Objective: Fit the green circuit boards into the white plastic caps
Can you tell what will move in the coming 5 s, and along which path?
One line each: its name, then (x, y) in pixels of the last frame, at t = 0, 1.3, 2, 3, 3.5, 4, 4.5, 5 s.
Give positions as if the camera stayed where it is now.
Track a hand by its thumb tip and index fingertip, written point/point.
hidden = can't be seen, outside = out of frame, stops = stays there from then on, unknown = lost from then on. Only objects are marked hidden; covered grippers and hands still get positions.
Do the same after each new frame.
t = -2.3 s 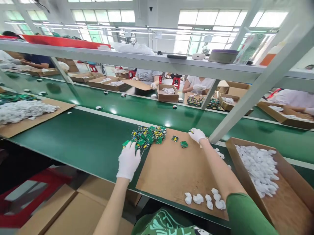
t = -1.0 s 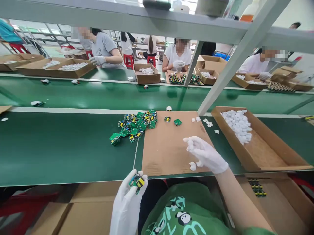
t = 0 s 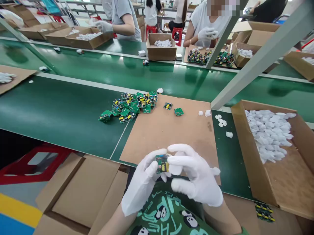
green circuit board: (162, 163) (148, 161) (142, 165) (142, 173) (135, 177) (130, 175) (137, 175) (142, 174)
white plastic cap: (175, 167) (159, 168) (154, 176) (155, 179) (148, 183) (143, 178) (147, 176) (145, 175)
left hand: (157, 159)/(165, 151) (155, 158)/(159, 168) (165, 178)/(166, 176) (170, 185)/(170, 183) (162, 182)/(162, 189) (164, 184)/(164, 191) (165, 186)/(168, 179) (160, 170)/(159, 189)
right hand: (171, 176)/(170, 165) (155, 177)/(150, 165) (159, 185)/(154, 171) (164, 186)/(163, 173) unknown

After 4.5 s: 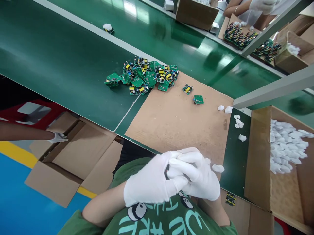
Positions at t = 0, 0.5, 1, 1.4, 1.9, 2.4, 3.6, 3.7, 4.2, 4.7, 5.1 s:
green circuit board: (168, 172) (181, 176) (168, 168) (173, 174) (205, 112) (208, 66) stops
white plastic cap: (174, 172) (177, 172) (171, 170) (170, 171) (207, 107) (209, 62) stops
green circuit board: hidden hidden hidden hidden hidden hidden (123, 84) (127, 88) (168, 147) (170, 168) (181, 178)
white plastic cap: hidden hidden hidden hidden (186, 157) (186, 157) (195, 158) (197, 157) (181, 151) (174, 164) (178, 174)
left hand: (184, 181)/(193, 177) (187, 166)/(178, 184) (187, 187)/(178, 180) (183, 171)/(177, 180) (153, 135)/(161, 126) (141, 92)/(140, 79) (132, 90)/(128, 77) (135, 95)/(131, 82) (168, 150)/(173, 136) (175, 161)/(176, 165) (182, 170)/(184, 176)
right hand: (174, 173)/(168, 163) (174, 182)/(174, 160) (166, 185)/(166, 164) (168, 183)/(166, 160) (206, 110)/(199, 109) (214, 101)/(215, 93) (194, 156)/(189, 154) (196, 153)/(192, 152) (180, 156)/(187, 136) (173, 167)/(167, 155) (185, 191)/(182, 181)

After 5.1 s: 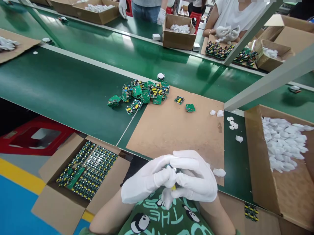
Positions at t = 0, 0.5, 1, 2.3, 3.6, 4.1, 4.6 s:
green circuit board: (172, 179) (173, 176) (174, 180) (174, 189) hidden hidden (182, 103)
white plastic cap: (170, 176) (174, 175) (173, 178) (170, 185) hidden hidden (184, 100)
left hand: (171, 170)/(177, 178) (183, 185)/(185, 183) (176, 178)/(180, 185) unknown
right hand: (175, 190)/(172, 180) (173, 190)/(166, 177) (169, 197)/(167, 168) (169, 201)/(170, 171) (171, 165)/(164, 166) unknown

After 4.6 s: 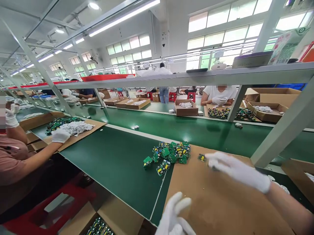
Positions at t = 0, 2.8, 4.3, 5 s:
green circuit board: (214, 168) (192, 155) stops
white plastic cap: (213, 163) (192, 154) stops
right hand: (215, 165)/(207, 158) outside outside outside

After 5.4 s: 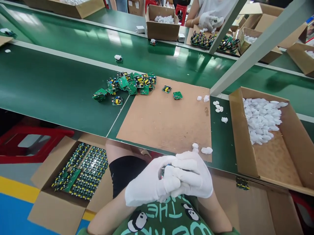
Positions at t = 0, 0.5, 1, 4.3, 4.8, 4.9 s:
green circuit board: (164, 172) (156, 183) (165, 186) (150, 101) (110, 59) (101, 50)
white plastic cap: (169, 173) (162, 183) (167, 187) (149, 92) (107, 49) hidden
left hand: (186, 180)/(176, 186) (181, 190)/(179, 192) (183, 190)/(182, 199) (135, 142)/(151, 138) (113, 100)/(111, 94) (103, 83)/(100, 79)
right hand: (173, 195)/(172, 173) (174, 202)/(166, 178) (180, 196)/(177, 186) (166, 113)/(168, 111) (184, 80)/(187, 76) (180, 83)/(182, 77)

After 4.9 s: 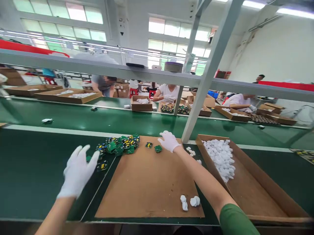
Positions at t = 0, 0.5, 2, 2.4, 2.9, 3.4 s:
green circuit board: (122, 149) (108, 137) stops
white plastic cap: (121, 147) (108, 135) stops
pile of green circuit boards: (117, 146) (118, 147) (115, 164) (119, 164) (126, 161) (128, 161)
left hand: (97, 153)/(94, 149) (115, 161)/(113, 157) (131, 199)/(134, 184) (108, 181)/(103, 175) (145, 192)/(143, 175) (109, 157)/(106, 154)
right hand: (158, 140)/(159, 135) (129, 137)/(130, 133) (98, 156)/(100, 152) (124, 162)/(125, 159) (124, 145)/(124, 140) (139, 155)/(137, 150)

